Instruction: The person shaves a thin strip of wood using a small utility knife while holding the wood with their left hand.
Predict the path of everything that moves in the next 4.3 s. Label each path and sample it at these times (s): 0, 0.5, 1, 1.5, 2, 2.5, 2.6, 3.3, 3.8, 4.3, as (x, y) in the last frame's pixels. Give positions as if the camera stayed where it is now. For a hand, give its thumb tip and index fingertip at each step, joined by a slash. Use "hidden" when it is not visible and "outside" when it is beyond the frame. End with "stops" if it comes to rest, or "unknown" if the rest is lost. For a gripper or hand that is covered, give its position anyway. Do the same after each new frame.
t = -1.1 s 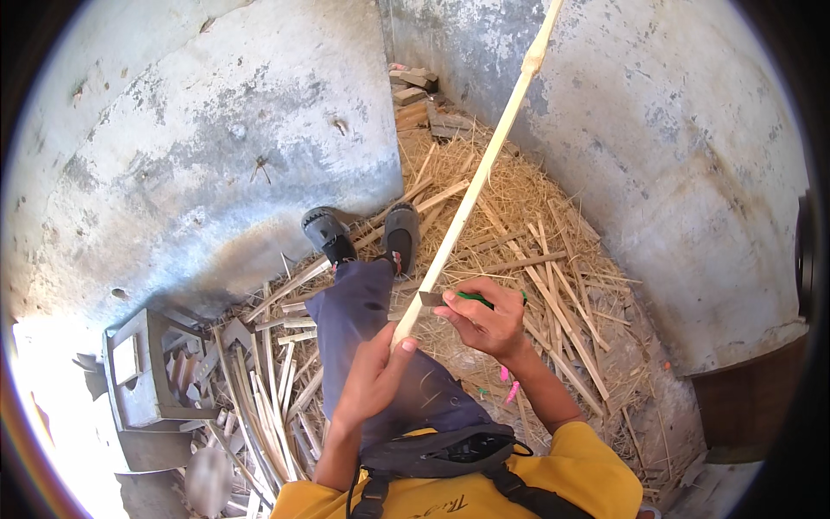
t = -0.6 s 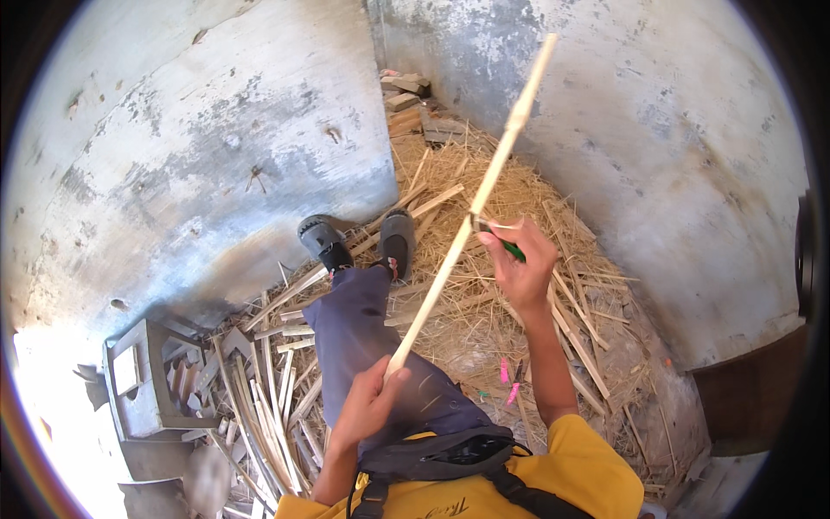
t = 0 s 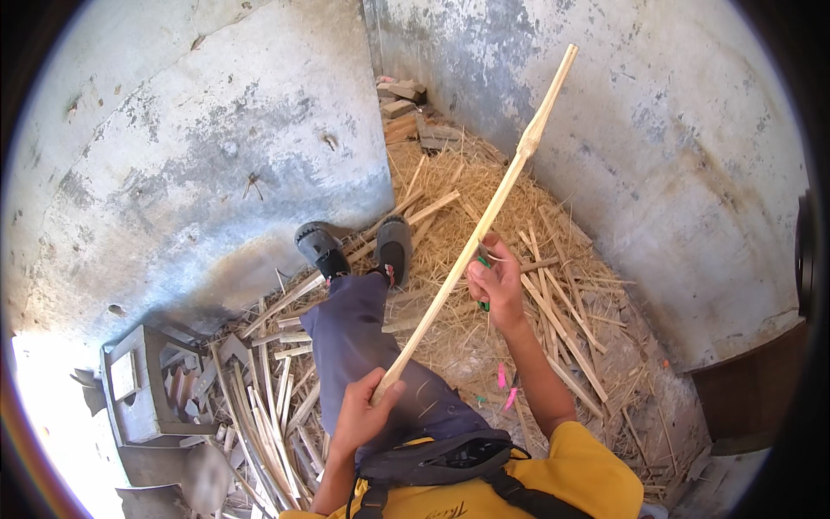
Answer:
thin pale wood strip: (484, 226) (470, 207) (456, 203) (455, 208) (509, 239) (389, 207) (410, 206) (451, 190) (462, 222) (452, 242)
green utility knife: (484, 270) (491, 274) (466, 288) (463, 289) (508, 295) (555, 256) (538, 271) (435, 323) (465, 285) (477, 279)
left hand: (401, 383)/(392, 395) (395, 385)/(387, 394) (408, 334)/(406, 322) (398, 326)/(410, 344) (402, 354)/(409, 373) (349, 335)/(366, 352) (365, 331)/(381, 347) (393, 331)/(406, 349) (403, 350)/(411, 372) (395, 364)/(402, 381)
right hand: (471, 269)/(476, 248) (464, 261)/(458, 247) (432, 287)/(433, 280) (437, 294)/(429, 285) (478, 312)/(479, 309) (533, 260)/(545, 237) (507, 274)/(519, 249) (423, 335)/(425, 307) (452, 294)/(459, 268) (480, 265)/(459, 263)

